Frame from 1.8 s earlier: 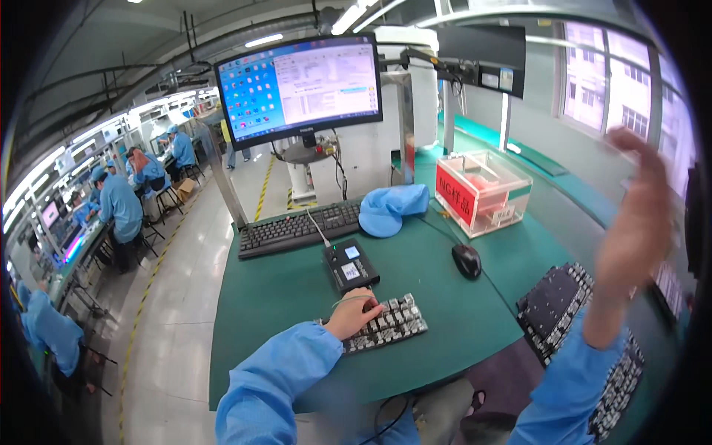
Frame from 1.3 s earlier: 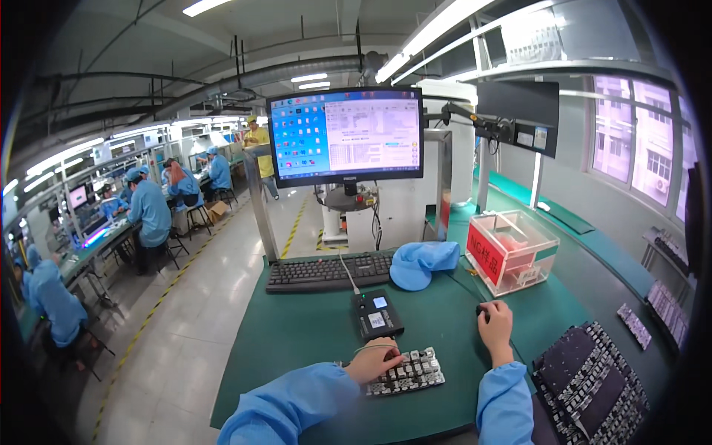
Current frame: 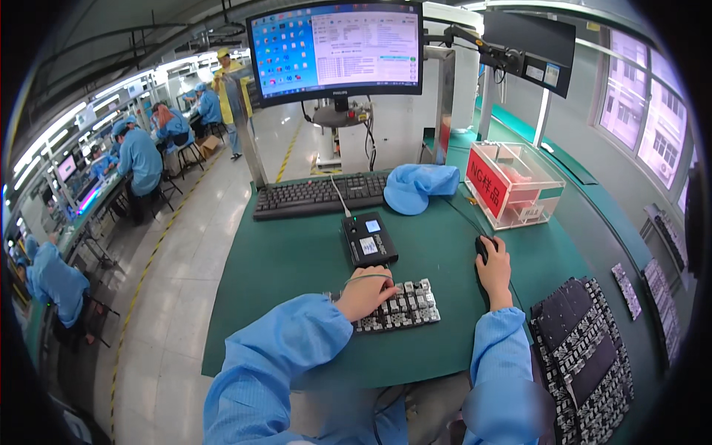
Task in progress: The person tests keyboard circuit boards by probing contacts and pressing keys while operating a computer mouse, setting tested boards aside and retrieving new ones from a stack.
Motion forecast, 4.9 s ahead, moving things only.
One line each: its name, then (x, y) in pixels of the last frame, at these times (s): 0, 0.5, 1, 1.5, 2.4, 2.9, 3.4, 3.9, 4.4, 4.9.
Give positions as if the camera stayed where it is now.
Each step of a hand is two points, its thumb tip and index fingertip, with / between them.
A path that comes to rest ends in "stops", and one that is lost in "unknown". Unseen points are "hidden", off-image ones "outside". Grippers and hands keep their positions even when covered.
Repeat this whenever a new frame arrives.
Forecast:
test probe with green wire: (385, 285) (404, 275) (408, 279) stops
left hand: (397, 290)/(386, 289) (414, 279)/(406, 277) (422, 285)/(411, 283) (421, 288)/(412, 283) (426, 288)/(414, 283) (428, 287)/(419, 280) stops

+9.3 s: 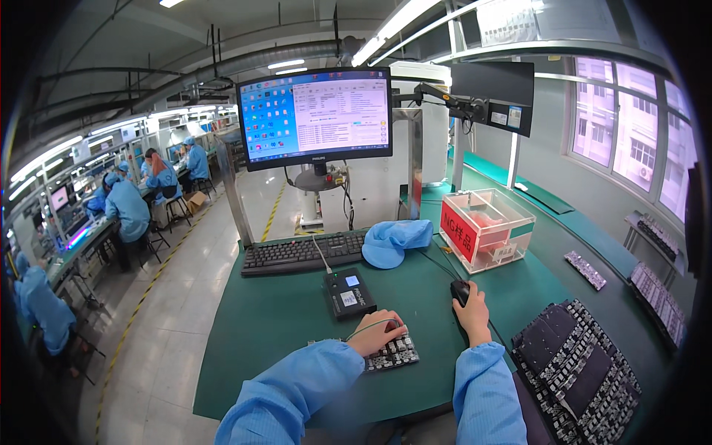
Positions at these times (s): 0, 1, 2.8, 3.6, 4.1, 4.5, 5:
keyboard circuit board: hidden hidden hidden hidden (572, 360) (570, 351) (468, 357)
right hand: (454, 303)/(471, 282) (455, 303)/(472, 282) (456, 302)/(472, 281) (455, 303)/(471, 284) (528, 339)/(555, 325) (555, 351)/(593, 327) (476, 386)/(459, 344)

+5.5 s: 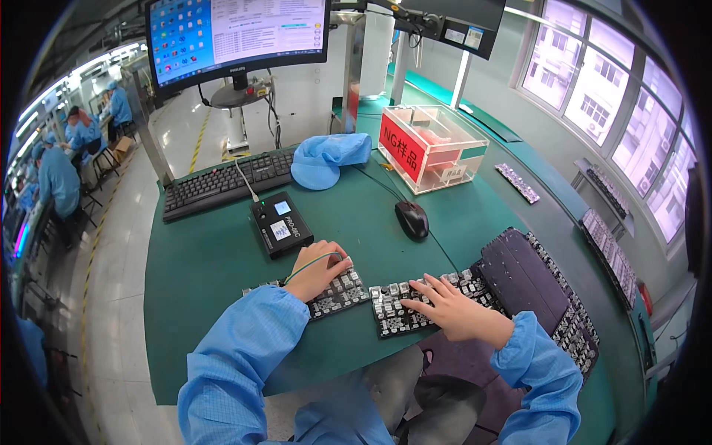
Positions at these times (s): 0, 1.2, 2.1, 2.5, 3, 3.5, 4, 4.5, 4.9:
keyboard circuit board: (313, 297) (313, 297) (313, 297) (313, 297) (313, 297) (313, 297) (313, 297) (304, 288) (443, 327)
keyboard circuit board: (434, 300) (418, 283) stops
test probe with green wire: (335, 260) (337, 261) (335, 259) (337, 257) (333, 258) (334, 259) (335, 260) (314, 235) (341, 251)
left hand: (348, 265)/(340, 259) (352, 265)/(342, 261) (351, 265)/(341, 259) (351, 263)/(342, 257) (350, 263)/(335, 255) (351, 263)/(335, 259) (349, 263)/(335, 263) (328, 236)/(320, 241) (360, 254)/(350, 257)
right hand: (448, 322)/(405, 301) (413, 221)/(411, 208) (405, 236)/(423, 205) (405, 235)/(424, 205) (402, 236)/(421, 205) (403, 236)/(423, 206) (413, 304)/(411, 280) (328, 306)/(324, 302) (482, 337)/(482, 328)

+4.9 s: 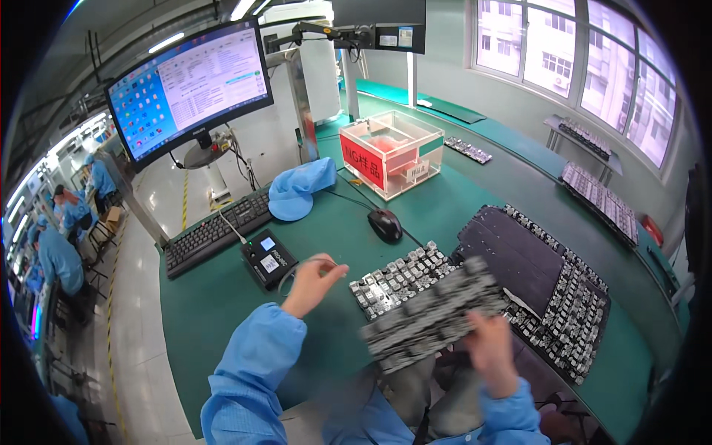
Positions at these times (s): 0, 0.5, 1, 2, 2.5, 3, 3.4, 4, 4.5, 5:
keyboard circuit board: (434, 315) (613, 242) (601, 200) (549, 200) stops
keyboard circuit board: (405, 280) (405, 280) (405, 280) (405, 280) (401, 285) (364, 296) (350, 302) stops
test probe with green wire: (326, 268) (349, 280) (336, 287) (338, 293) (350, 284) (317, 301) (300, 308) stops
left hand: (343, 267)/(335, 271) (365, 281)/(352, 282) (354, 288)/(345, 287) (354, 297)/(346, 294) (368, 286)/(354, 288) (334, 303)/(320, 304) (318, 309)/(307, 309) stops
right hand: (472, 316)/(472, 307) (634, 261)/(631, 258) (610, 208)/(607, 206) (522, 195)/(532, 185) (420, 305)/(415, 259) (387, 313)/(380, 269) (371, 233)/(373, 225) (380, 231)/(378, 216) stops

